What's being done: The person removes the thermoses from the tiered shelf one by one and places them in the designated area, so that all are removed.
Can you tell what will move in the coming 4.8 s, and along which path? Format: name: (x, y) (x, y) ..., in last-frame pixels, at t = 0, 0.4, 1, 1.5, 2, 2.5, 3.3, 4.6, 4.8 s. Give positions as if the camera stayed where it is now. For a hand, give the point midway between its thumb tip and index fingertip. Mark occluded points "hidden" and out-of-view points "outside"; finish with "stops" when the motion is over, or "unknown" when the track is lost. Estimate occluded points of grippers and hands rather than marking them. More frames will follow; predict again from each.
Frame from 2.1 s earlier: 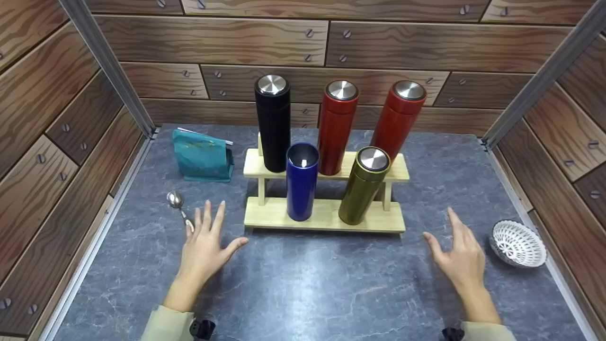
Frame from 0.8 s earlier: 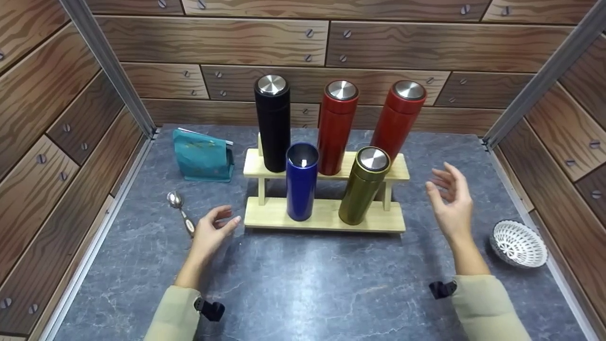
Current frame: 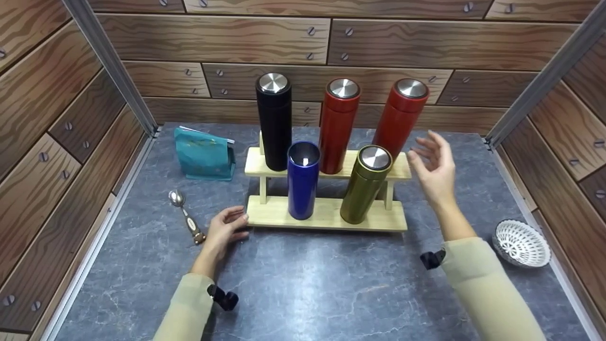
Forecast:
red thermos: (398, 122) (398, 122) (398, 122) (397, 123) (412, 127) (439, 134) (453, 152) (429, 169) (430, 169)
right hand: (424, 149) (425, 131) (421, 111) (410, 108) (429, 110) (462, 114) (472, 135) (444, 154) (447, 155)

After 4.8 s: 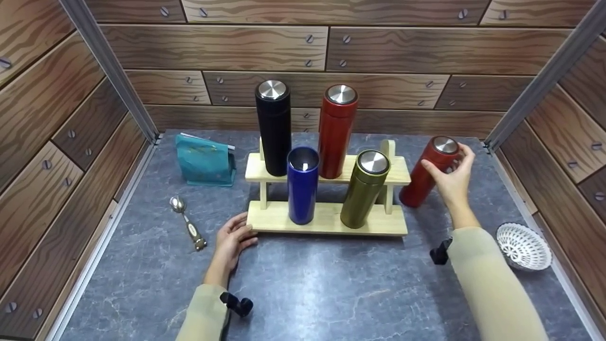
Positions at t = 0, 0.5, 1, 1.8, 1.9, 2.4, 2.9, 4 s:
right hand: (445, 158) (447, 159) (461, 155) (466, 141) (463, 138) (436, 124) (403, 110) (357, 107)

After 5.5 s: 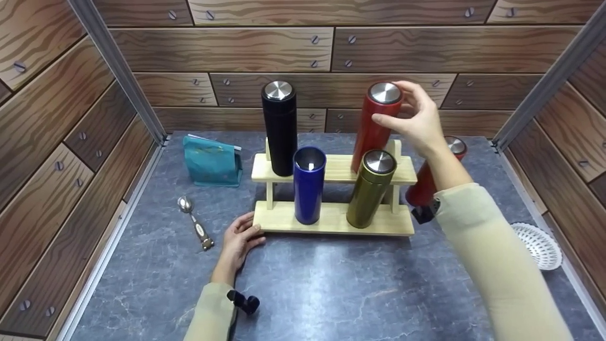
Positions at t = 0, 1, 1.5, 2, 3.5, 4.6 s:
red thermos: (375, 130) (422, 138) (437, 147) (455, 160) (477, 174) (464, 175)
right hand: (389, 108) (438, 114) (458, 124) (481, 139) (501, 154) (485, 158)

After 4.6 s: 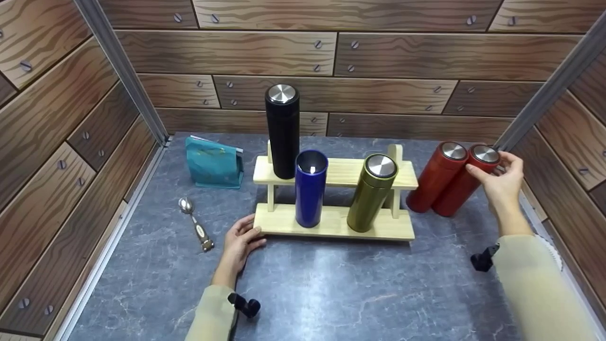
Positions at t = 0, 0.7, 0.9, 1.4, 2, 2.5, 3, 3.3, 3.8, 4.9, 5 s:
right hand: (486, 165) (491, 170) (495, 172) (496, 177) (476, 174) (456, 164) (428, 149) (403, 143) (372, 136) (319, 112) (316, 110)

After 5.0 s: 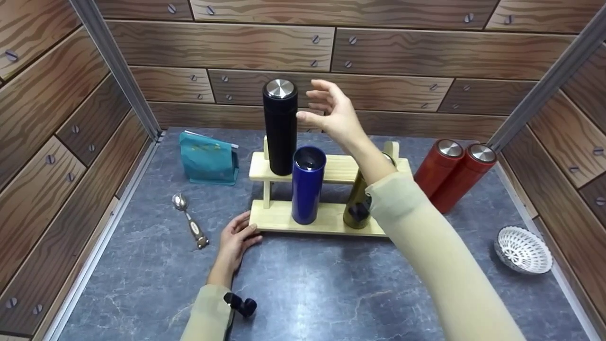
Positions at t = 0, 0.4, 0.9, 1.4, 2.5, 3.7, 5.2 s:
black thermos: (280, 129) (280, 129) (281, 128) (292, 125) (343, 117) (396, 126) (461, 165)
right hand: (314, 107) (300, 105) (290, 107) (299, 106) (356, 95) (411, 108) (481, 145)

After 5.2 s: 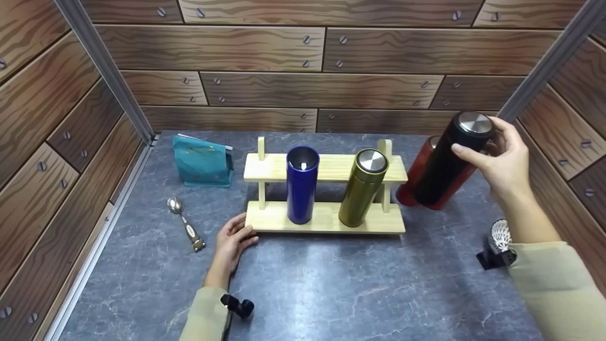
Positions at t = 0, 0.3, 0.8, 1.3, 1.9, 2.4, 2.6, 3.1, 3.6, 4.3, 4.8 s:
black thermos: (452, 161) (458, 169) (477, 178) (495, 182) (496, 177) (487, 178) (483, 179) (481, 178) (485, 175) stops
right hand: (471, 140) (479, 151) (499, 161) (517, 166) (518, 165) (508, 164) (504, 165) (502, 165) (505, 184) (488, 188) (473, 179)

